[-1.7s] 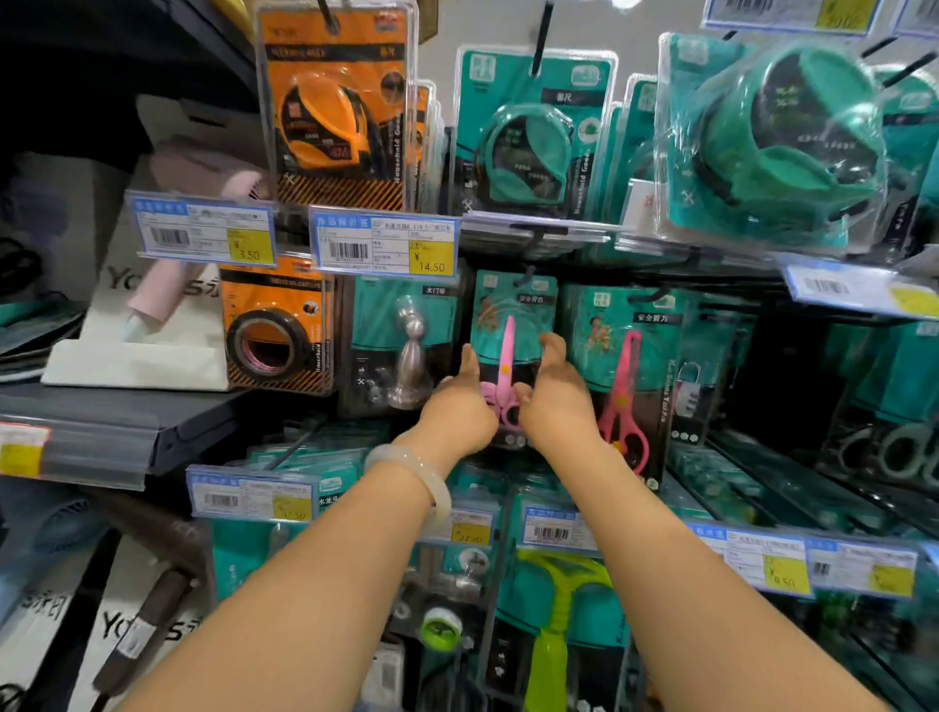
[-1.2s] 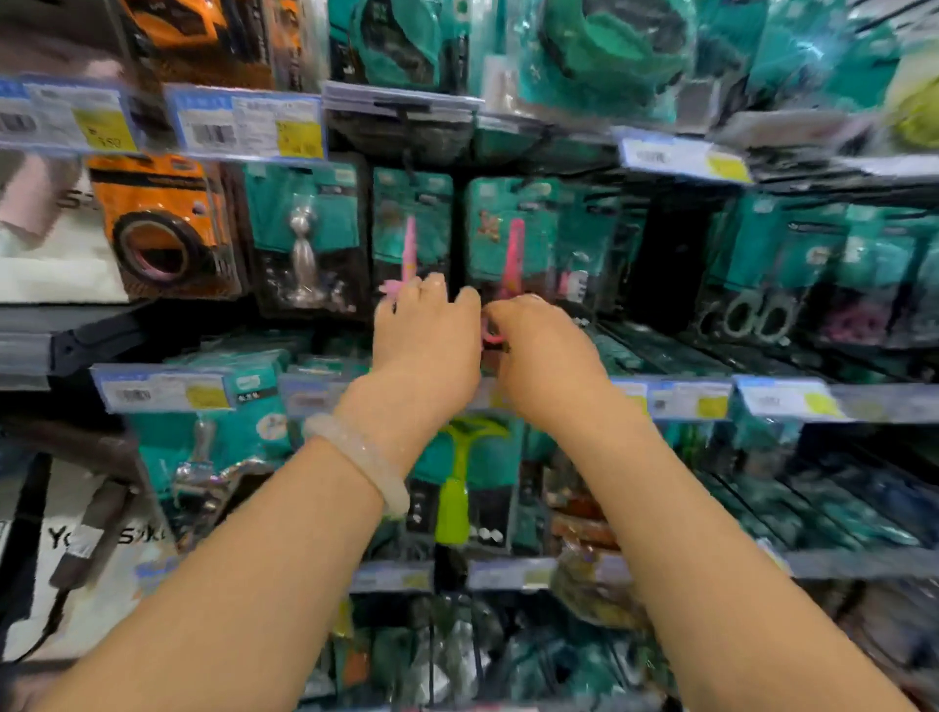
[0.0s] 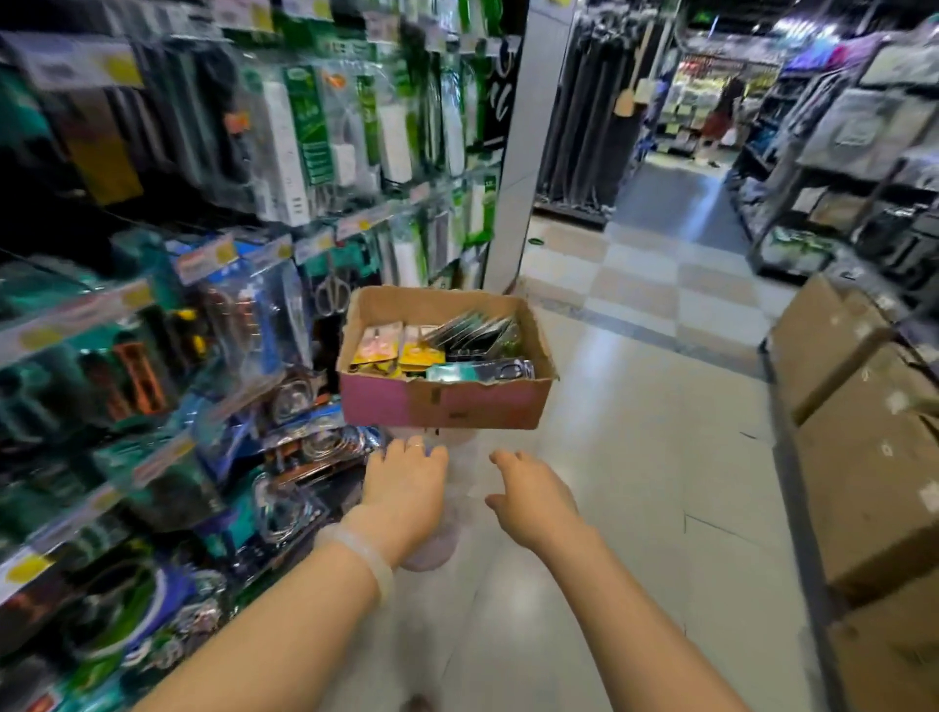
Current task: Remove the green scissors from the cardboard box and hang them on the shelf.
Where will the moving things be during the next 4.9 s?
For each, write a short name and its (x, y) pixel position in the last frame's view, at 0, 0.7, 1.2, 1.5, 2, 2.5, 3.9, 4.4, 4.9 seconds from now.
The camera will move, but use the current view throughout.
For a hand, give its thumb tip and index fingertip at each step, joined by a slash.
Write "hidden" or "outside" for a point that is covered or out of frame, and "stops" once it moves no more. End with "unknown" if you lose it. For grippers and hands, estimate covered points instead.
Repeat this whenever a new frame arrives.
green scissors on white and yellow card: hidden hidden (502, 335) (501, 338) (514, 314) (478, 297) (421, 340) (274, 582) outside
green scissors on plain teal card: hidden hidden hidden hidden hidden hidden (453, 311) (321, 501) outside
left hand: (439, 490)/(431, 454) (467, 375)/(462, 356) (473, 362)/(458, 352) (485, 362)/(467, 355) (493, 345)/(470, 336) (481, 312)/(478, 303) (433, 349)/(429, 344) (317, 567)/(314, 559) outside
right hand: (487, 491)/(493, 456) (518, 347)/(517, 340) (510, 336)/(502, 312) (508, 336)/(504, 320) (521, 310)/(521, 306) (502, 280)/(501, 280) (456, 298)/(454, 294) (328, 484)/(308, 463) outside

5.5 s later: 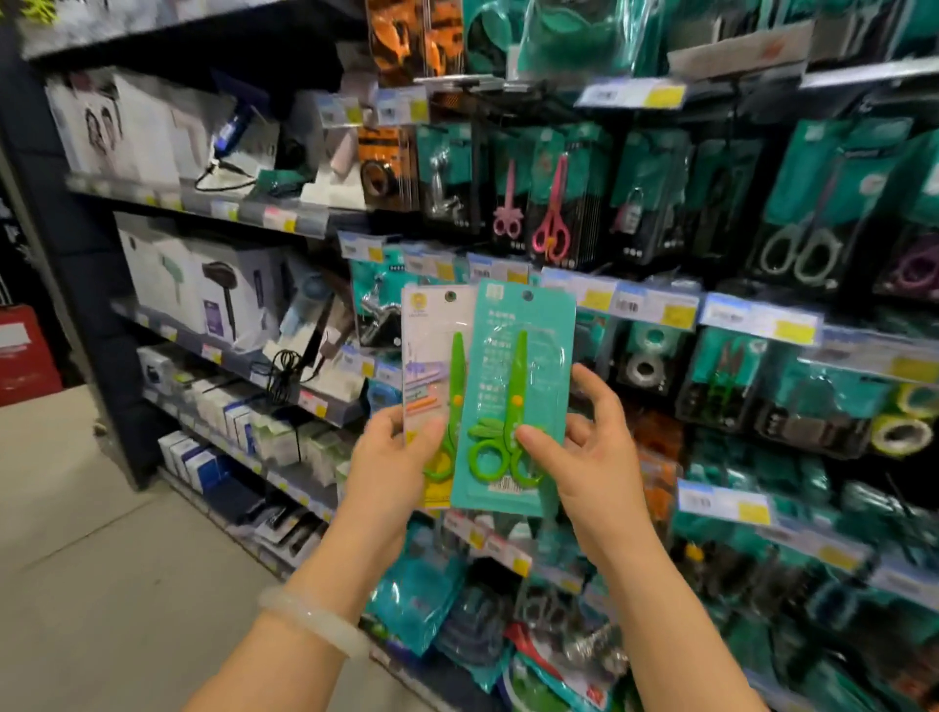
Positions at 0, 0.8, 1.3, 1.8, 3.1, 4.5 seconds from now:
green scissors on white and yellow card: (437, 393) (405, 210) (406, 195) (416, 210) (445, 184) (489, 189)
green scissors on plain teal card: (514, 399) (450, 210) (450, 190) (467, 181) hidden hidden
left hand: (441, 410)/(438, 407) (411, 222)/(410, 223) (409, 207)/(405, 207) (413, 221)/(410, 219) (441, 204)/(443, 183) (475, 203)/(483, 180)
right hand: (518, 426)/(568, 364) (449, 231)/(482, 187) (450, 211)/(474, 164) (467, 203)/(493, 155) (459, 206)/(466, 162) (494, 194)/(518, 163)

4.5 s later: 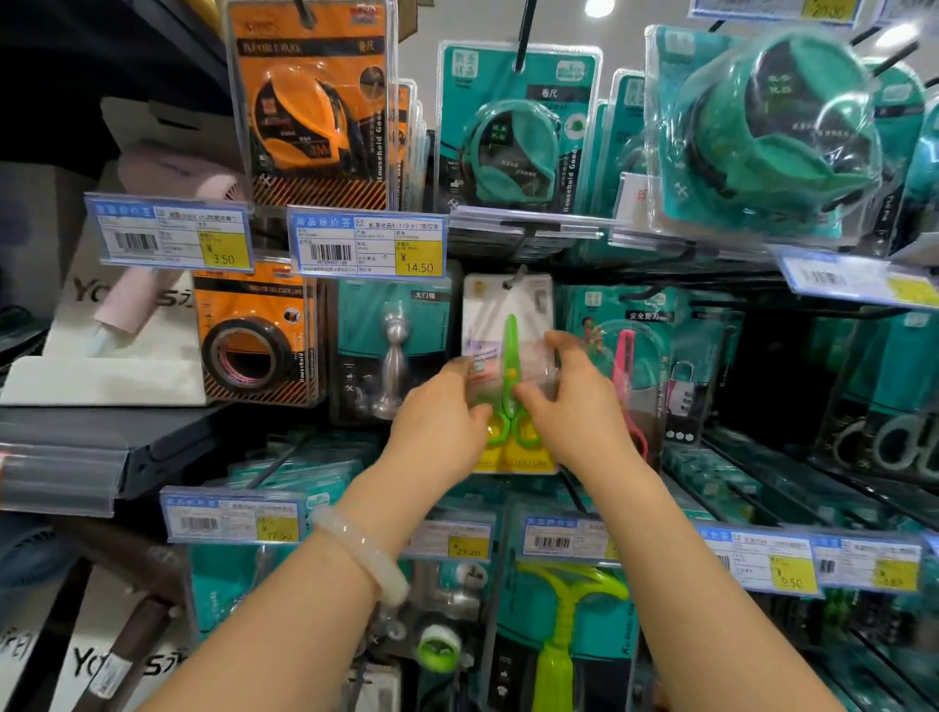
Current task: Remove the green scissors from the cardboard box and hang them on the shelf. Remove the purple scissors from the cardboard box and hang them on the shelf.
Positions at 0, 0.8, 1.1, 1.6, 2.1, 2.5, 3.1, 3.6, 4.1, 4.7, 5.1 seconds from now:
green scissors on white and yellow card: (509, 374) (491, 369) stops
left hand: (487, 399)/(479, 354) outside/(796, 676) outside unknown
right hand: (516, 382)/(539, 330) outside outside unknown

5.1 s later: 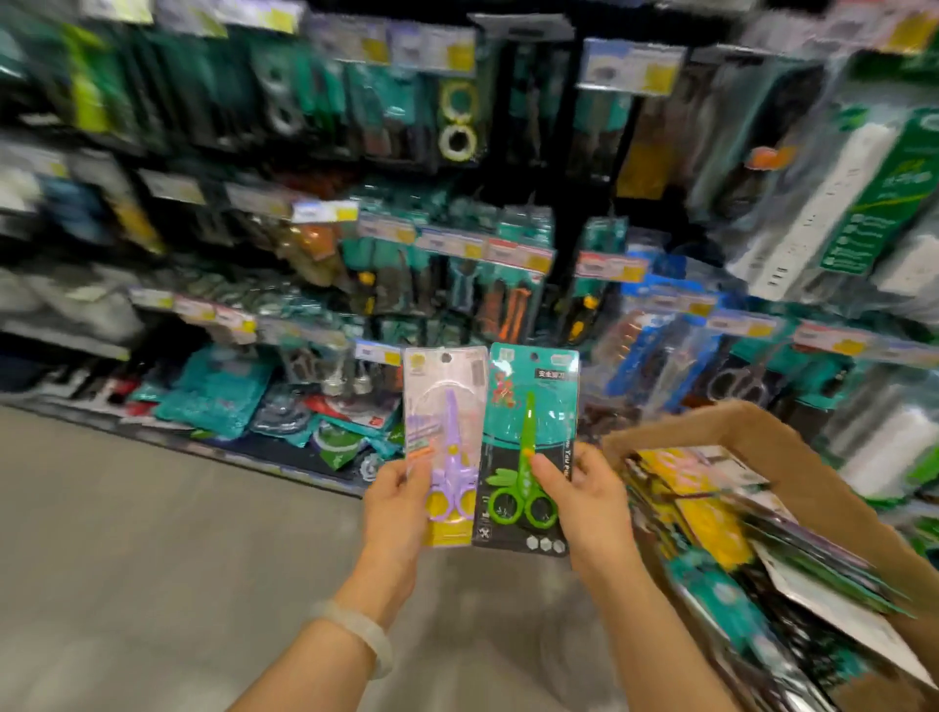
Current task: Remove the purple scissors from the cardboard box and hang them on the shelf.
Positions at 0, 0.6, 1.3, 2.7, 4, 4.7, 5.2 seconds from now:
green scissors on teal and black card: (527, 449) (126, 348) (12, 128) outside outside hidden hidden
purple scissors on white and yellow card: (445, 445) (33, 368) outside outside outside outside outside
left hand: (425, 458)/(435, 470) (21, 380)/(39, 400) outside outside outside outside outside
right hand: (529, 460)/(536, 446) (144, 359)/(156, 340) (26, 141)/(30, 119) outside outside outside outside

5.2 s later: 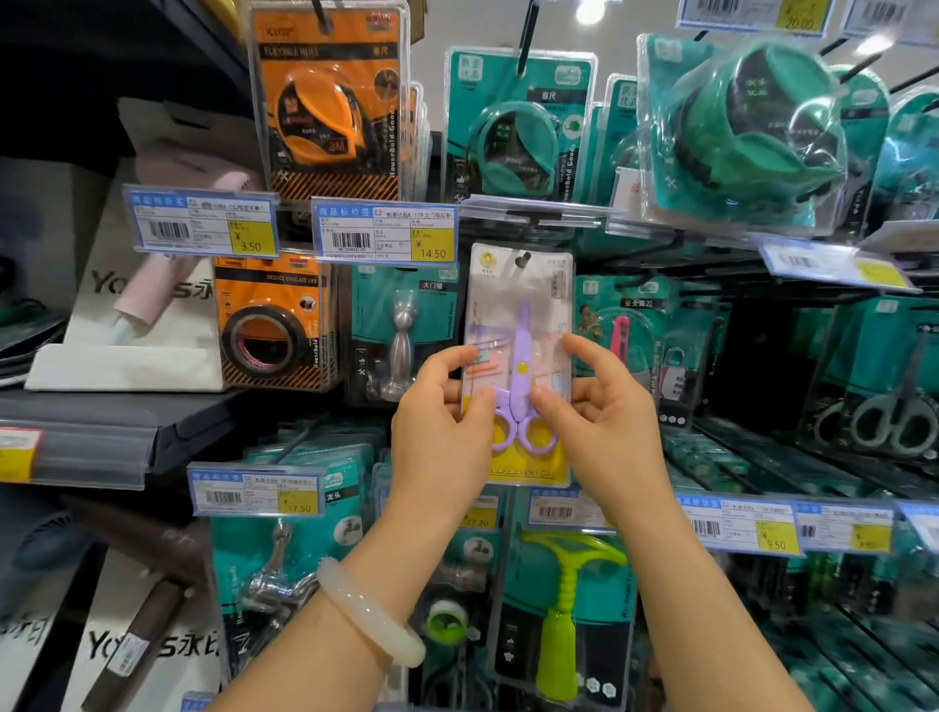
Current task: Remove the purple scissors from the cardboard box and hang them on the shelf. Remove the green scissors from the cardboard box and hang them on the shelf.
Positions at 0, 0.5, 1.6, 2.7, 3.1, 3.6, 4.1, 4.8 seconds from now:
purple scissors on white and yellow card: (518, 366) (516, 368) (495, 354) stops
left hand: (486, 384)/(485, 343) (488, 385)/(486, 336) (659, 594)/(661, 533) unknown
right hand: (532, 386)/(558, 329) (531, 384)/(547, 333) (708, 599)/(687, 562) unknown

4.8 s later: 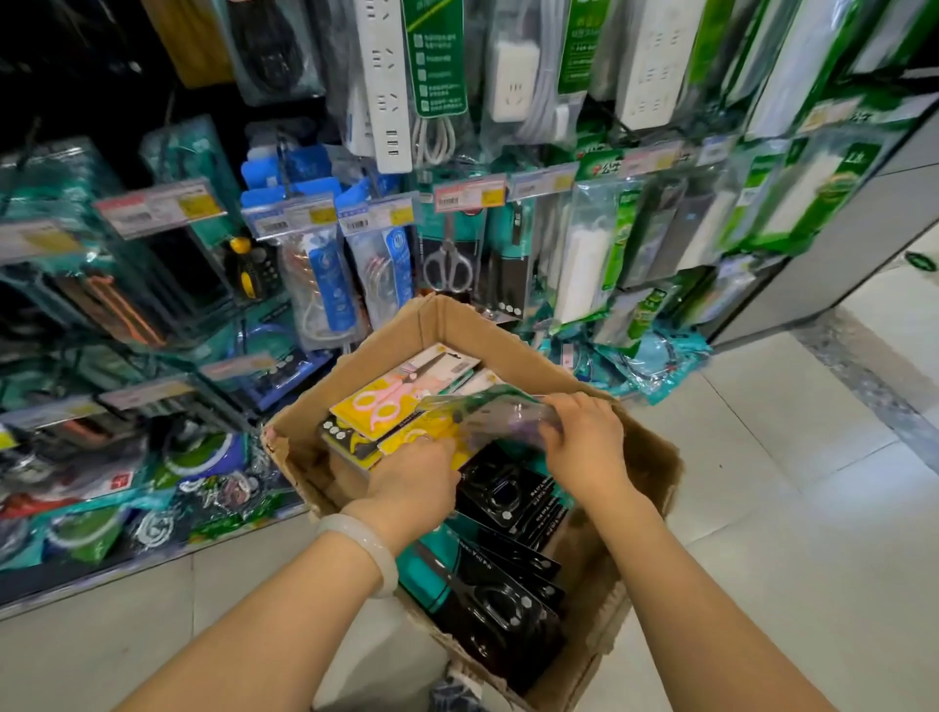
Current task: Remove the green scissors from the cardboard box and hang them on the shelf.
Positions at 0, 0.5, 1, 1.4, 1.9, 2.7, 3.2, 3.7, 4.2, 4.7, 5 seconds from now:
purple scissors on white and yellow card: (499, 423) (494, 400) (361, 412) (48, 460) outside hidden hidden hidden hidden hidden hidden
green scissors on teal and black card: (477, 399) (448, 368) (284, 396) outside outside hidden hidden hidden hidden hidden hidden
left hand: (457, 464)/(451, 442) (461, 400)/(464, 399) (296, 412)/(303, 420) outside outside unknown
right hand: (540, 421)/(533, 397) (507, 382)/(496, 380) (361, 422)/(362, 418) (62, 468)/(57, 448) outside unknown

